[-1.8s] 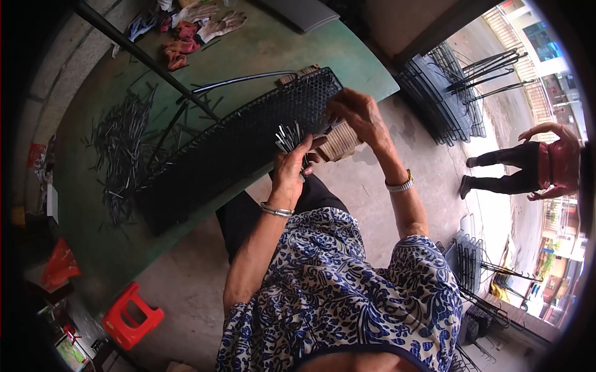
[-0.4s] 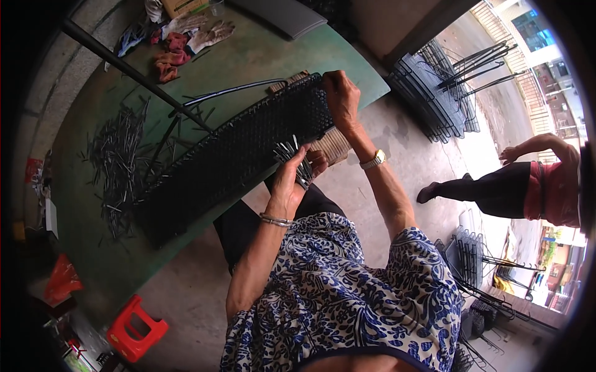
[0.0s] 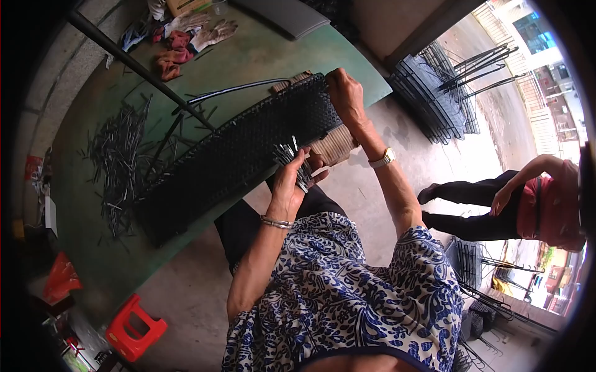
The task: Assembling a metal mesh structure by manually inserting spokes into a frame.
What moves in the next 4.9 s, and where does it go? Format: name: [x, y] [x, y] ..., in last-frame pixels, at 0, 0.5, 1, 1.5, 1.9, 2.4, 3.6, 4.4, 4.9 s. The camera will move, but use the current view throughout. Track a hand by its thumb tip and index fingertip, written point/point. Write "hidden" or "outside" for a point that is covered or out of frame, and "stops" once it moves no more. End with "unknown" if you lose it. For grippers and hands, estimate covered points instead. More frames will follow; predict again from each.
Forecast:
bundle of short metal strips: [292, 159] [293, 153] [293, 151] [294, 149] [293, 148] [292, 149] [298, 150] stops
single short metal strip: hidden hidden hidden hidden hidden [313, 138] [330, 86] [327, 84] [331, 87]
left hand: [300, 149]/[308, 149] [305, 145]/[312, 146] [307, 142]/[314, 144] [306, 140]/[314, 141] [309, 141]/[314, 140] [310, 143]/[309, 142] [315, 145]/[319, 146] stops
right hand: [329, 77]/[332, 77] [318, 77]/[319, 75] [316, 77]/[317, 75] [324, 79]/[323, 76] [321, 85]/[322, 80] [317, 132]/[313, 129] [339, 79]/[339, 78] [329, 83]/[331, 82] [331, 88]/[338, 86]

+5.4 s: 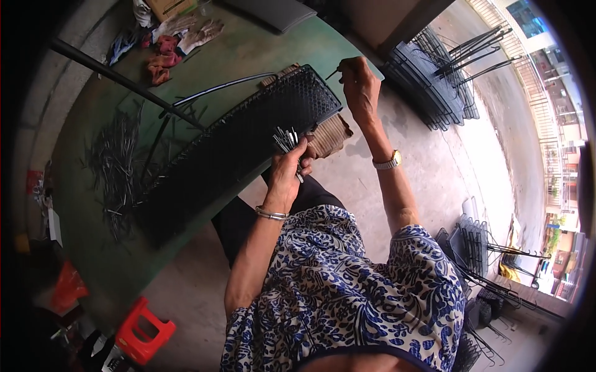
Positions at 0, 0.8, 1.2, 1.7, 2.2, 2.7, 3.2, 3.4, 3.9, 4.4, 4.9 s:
bundle of short metal strips: [289, 145] [286, 144] [286, 159] [285, 148] [283, 147] [284, 154] [281, 149] [280, 146] [278, 147] [282, 145] [282, 148]
single short metal strip: hidden [307, 130] [328, 80] [317, 96] hidden hidden hidden hidden hidden hidden hidden
single short metal strip: hidden hidden hidden hidden hidden hidden hidden hidden hidden [301, 131] [317, 76]
left hand: [306, 138]/[309, 141] [302, 132]/[303, 132] [292, 144]/[297, 144] [300, 137]/[303, 137] [302, 136]/[302, 133] [293, 141]/[300, 141] [294, 138]/[301, 136] [291, 135]/[299, 133] [297, 136]/[299, 135] [302, 137]/[304, 135] [294, 137]/[301, 136]
right hand: [342, 67]/[342, 67] [314, 119]/[315, 120] [336, 77]/[337, 75] [322, 100]/[324, 97] [308, 127]/[308, 127] [315, 69]/[317, 67] [307, 73]/[310, 70] [304, 75]/[307, 70] [301, 131]/[299, 129] [308, 131]/[302, 127] [322, 71]/[323, 68]

